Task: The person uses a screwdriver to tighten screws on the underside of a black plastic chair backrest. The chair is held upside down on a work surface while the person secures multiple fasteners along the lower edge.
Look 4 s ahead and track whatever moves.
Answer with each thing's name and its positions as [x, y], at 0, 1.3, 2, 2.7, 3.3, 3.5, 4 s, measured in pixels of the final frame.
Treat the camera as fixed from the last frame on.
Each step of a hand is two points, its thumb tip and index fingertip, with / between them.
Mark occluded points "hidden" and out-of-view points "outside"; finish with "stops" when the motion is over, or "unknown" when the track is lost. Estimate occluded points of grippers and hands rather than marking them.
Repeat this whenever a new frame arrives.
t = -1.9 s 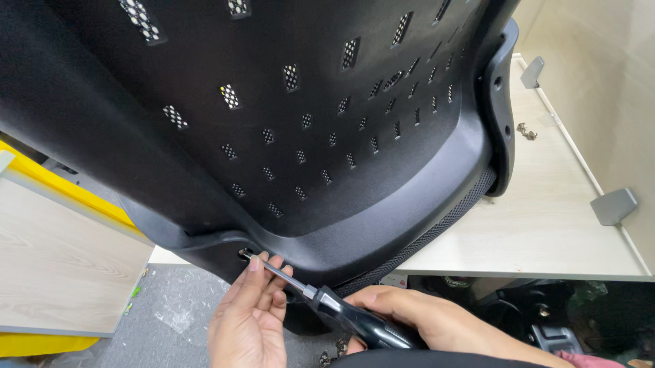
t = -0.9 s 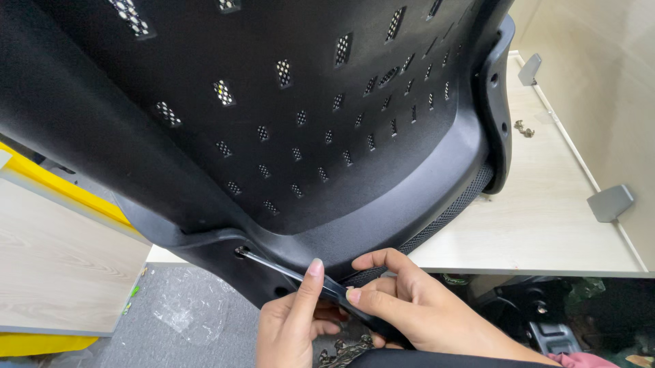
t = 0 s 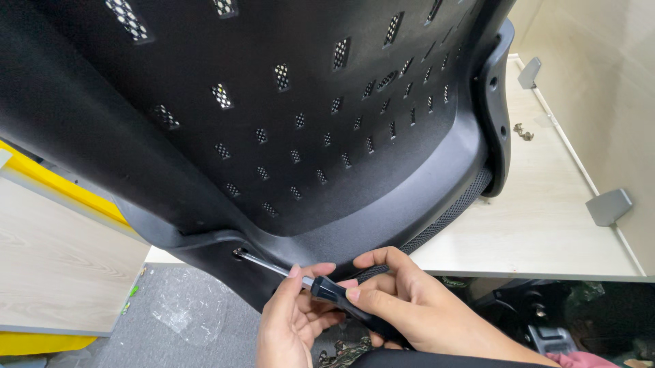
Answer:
black-handled screwdriver: [327, 290] [327, 286] [331, 297] [328, 282] [327, 273] [330, 266] [330, 275]
left hand: [289, 262]/[329, 269] [285, 252]/[323, 257] [272, 260]/[299, 259] [363, 315]/[375, 290] [363, 324]/[385, 293] [370, 311]/[392, 283] [371, 317]/[398, 276]
right hand: [349, 286]/[354, 270] [372, 279]/[356, 286] [378, 276]/[348, 293] [361, 322]/[355, 267] [359, 300]/[353, 276] [361, 288]/[361, 270] [369, 291]/[367, 280]

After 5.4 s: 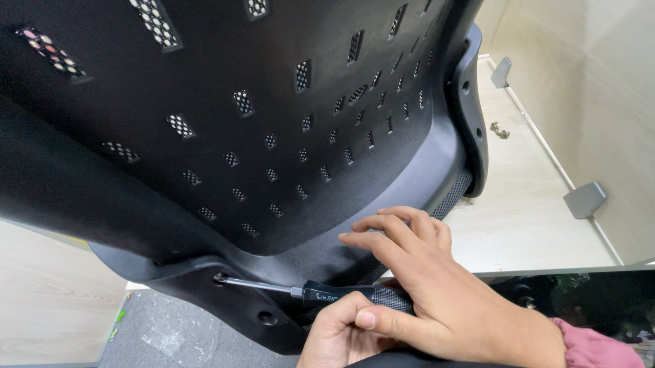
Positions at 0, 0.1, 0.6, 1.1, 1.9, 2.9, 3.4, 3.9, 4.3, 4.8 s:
black-handled screwdriver: [317, 294] [319, 294] [319, 294] [319, 292] [317, 294] [317, 298] [312, 313] [313, 326] [314, 317] [307, 333]
left hand: [369, 300]/[388, 302] [369, 296]/[378, 305] [376, 308]/[409, 285] [377, 302]/[409, 299] [374, 313]/[394, 285] [351, 321]/[368, 293] [236, 285]/[258, 279] [230, 275]/[262, 273] [242, 265]/[267, 274] [227, 278]/[256, 269]
right hand: [361, 317]/[348, 242] [358, 317]/[347, 237] [395, 224]/[369, 215] [387, 270]/[412, 274] [385, 253]/[372, 200] [345, 313]/[329, 304] [341, 332]/[324, 319] [347, 313]/[324, 334] [337, 345]/[329, 329] [344, 335]/[316, 334]

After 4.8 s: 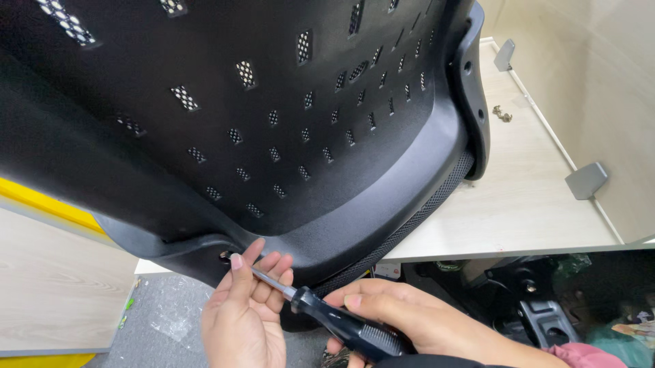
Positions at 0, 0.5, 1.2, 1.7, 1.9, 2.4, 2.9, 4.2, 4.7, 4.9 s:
black-handled screwdriver: [311, 305] [316, 298] [307, 312] [314, 304] [314, 309] [302, 320] [325, 294] [345, 344] [333, 346] [336, 348]
left hand: [233, 254]/[261, 246] [247, 254]/[266, 258] [243, 260]/[254, 271] [241, 267]/[259, 263] [236, 268]/[258, 258] [231, 264]/[260, 257] [209, 270]/[199, 280] [229, 302]/[239, 277] [229, 303]/[240, 281] [238, 297]/[246, 278]
right hand: [347, 303]/[320, 305] [343, 353]/[341, 304] [346, 364]/[331, 330] [354, 328]/[339, 320] [359, 314]/[342, 315] outside/[333, 334] [355, 347]/[351, 336] outside/[337, 352] outside outside/[325, 350]

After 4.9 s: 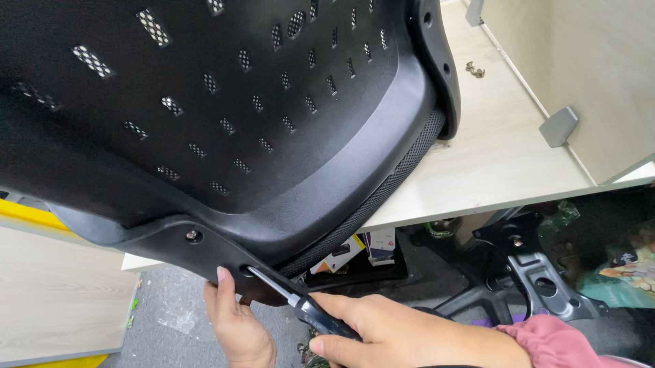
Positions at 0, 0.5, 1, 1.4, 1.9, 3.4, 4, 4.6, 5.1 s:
black-handled screwdriver: [306, 309] [302, 305] [317, 307] [368, 319] [367, 314] [305, 313] [291, 323] stops
black plastic office chair: [249, 122] [252, 112] [251, 114] [250, 98] [227, 97] [253, 125] stops
left hand: [215, 276]/[225, 259] [217, 270]/[224, 256] [218, 269]/[227, 265] [216, 265]/[223, 259] [195, 265]/[206, 256] [263, 272]/[265, 282] [253, 276]/[269, 281] [253, 272]/[273, 277] [254, 271]/[275, 276]
right hand: [319, 349]/[298, 313] [315, 336]/[307, 286] [355, 342]/[320, 291] [393, 356]/[364, 298] [395, 352]/[359, 293] [328, 349]/[305, 299] outside/[294, 322] outside/[304, 343] outside/[303, 351]

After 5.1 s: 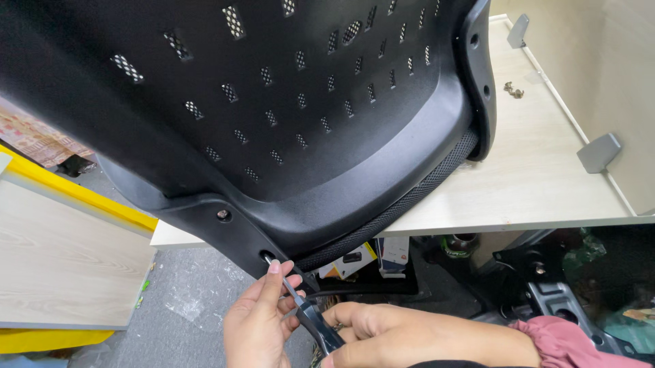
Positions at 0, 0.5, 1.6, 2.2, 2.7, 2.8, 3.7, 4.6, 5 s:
black-handled screwdriver: [307, 313] [307, 313] [306, 298] [311, 305] [307, 322] [309, 323] [323, 318] [320, 313] [327, 311]
left hand: [274, 258]/[292, 267] [274, 261]/[291, 263] [276, 248]/[292, 260] [274, 256]/[291, 262] [276, 264]/[298, 266] [276, 266]/[295, 270] [281, 261]/[304, 264] stops
right hand: [329, 361]/[313, 343] outside/[307, 328] [322, 337]/[304, 333] [350, 332]/[323, 339] outside/[310, 339] outside/[313, 344] [330, 351]/[323, 339] [330, 360]/[357, 336] outside/[351, 332]

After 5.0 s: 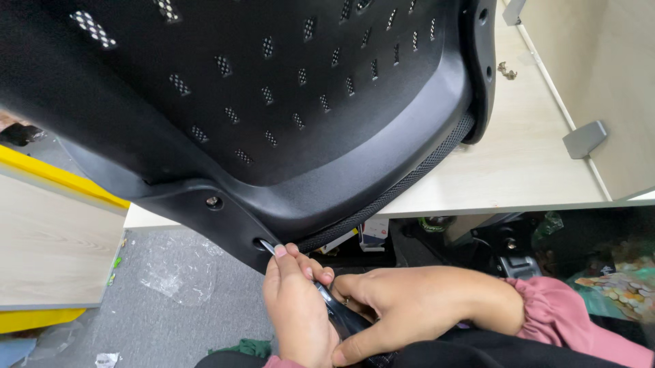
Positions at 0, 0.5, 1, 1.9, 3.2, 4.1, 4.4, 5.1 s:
black-handled screwdriver: [327, 300] [332, 307] [321, 293] [424, 155] [408, 161] [344, 290] [332, 299] [336, 305]
left hand: [277, 248]/[301, 251] [278, 250]/[302, 253] [271, 243]/[300, 245] [225, 262]/[232, 246] [237, 278]/[243, 271] [283, 255]/[302, 260] [279, 260]/[295, 260] [285, 262]/[297, 260]
right hand: [349, 363]/[352, 319] [349, 339]/[346, 335] [327, 297]/[332, 320] [400, 173]/[415, 162] [396, 181]/[408, 170] [367, 315]/[363, 298] [353, 321]/[344, 317] [352, 332]/[346, 320]

